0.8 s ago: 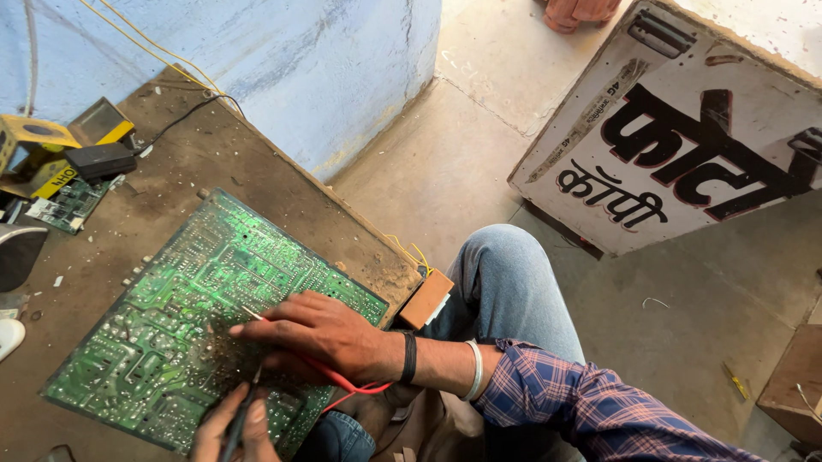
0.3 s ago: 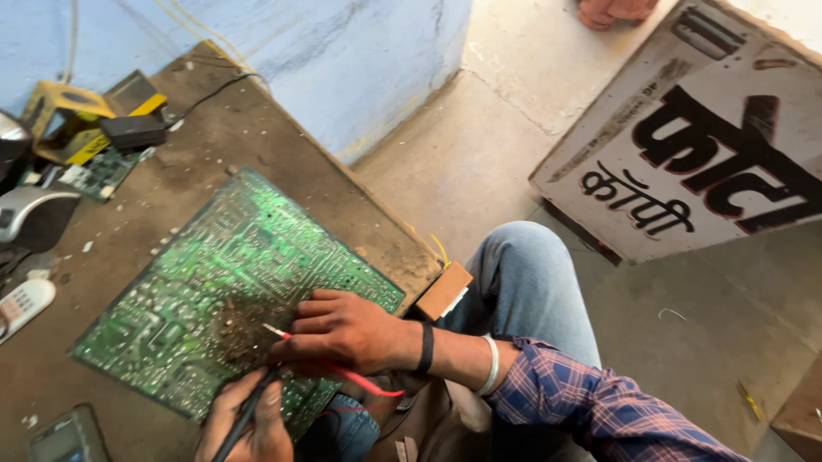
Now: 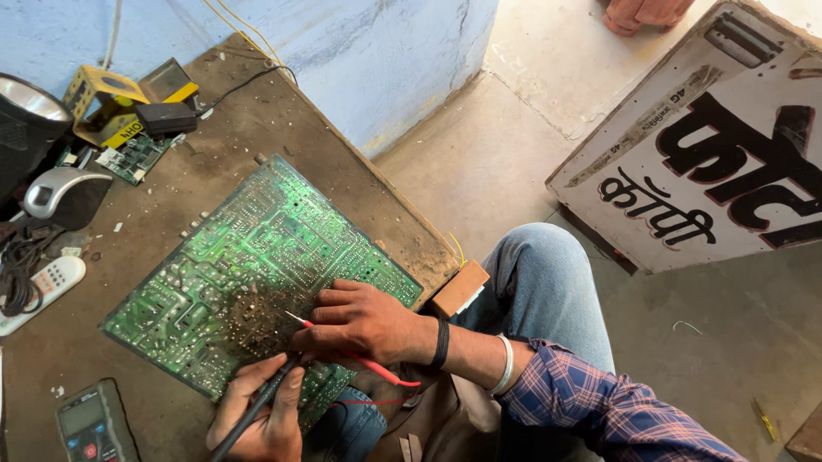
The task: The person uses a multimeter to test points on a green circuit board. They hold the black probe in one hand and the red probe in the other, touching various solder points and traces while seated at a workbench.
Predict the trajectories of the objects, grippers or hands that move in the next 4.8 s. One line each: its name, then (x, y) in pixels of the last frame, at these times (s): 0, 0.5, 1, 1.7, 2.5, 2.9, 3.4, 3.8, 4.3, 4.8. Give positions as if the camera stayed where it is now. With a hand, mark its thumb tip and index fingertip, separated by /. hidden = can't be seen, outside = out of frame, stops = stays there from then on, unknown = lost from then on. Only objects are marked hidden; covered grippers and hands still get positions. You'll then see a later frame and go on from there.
black multimeter probe: (257, 403) (255, 419) (276, 429) (272, 413) (264, 423) stops
red multimeter probe: (349, 353) (345, 355) (358, 353) (325, 355) (318, 354) (321, 348) (322, 355) stops
left hand: (295, 372)/(278, 366) (295, 367)/(282, 366) (289, 378)/(261, 384) (276, 378)/(253, 377) (261, 387)/(241, 381) stops
right hand: (311, 360)/(294, 343) (323, 365)/(300, 349) (315, 340)/(293, 311) (297, 349)/(286, 340) (296, 353)/(290, 345) (297, 349)/(299, 344) (297, 358)/(294, 351) (302, 352)/(302, 347) (300, 353)/(302, 350) (297, 358)/(299, 352)

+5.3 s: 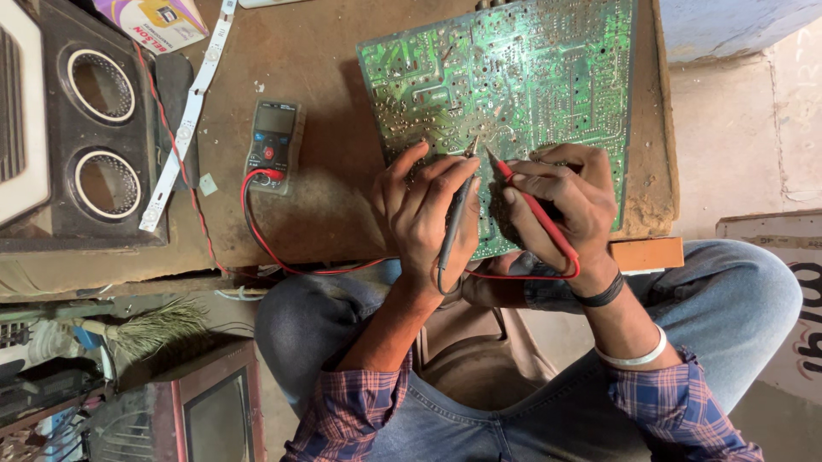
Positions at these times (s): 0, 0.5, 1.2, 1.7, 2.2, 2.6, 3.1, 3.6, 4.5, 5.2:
right hand: (509, 186)/(521, 181) (509, 184)/(521, 180) (507, 183)/(518, 177) (506, 186)/(516, 180) (506, 188)/(516, 183) (504, 189)/(515, 183) (507, 187)/(515, 183) (508, 188)/(515, 182) (500, 182)/(513, 162) (494, 170)/(499, 164)

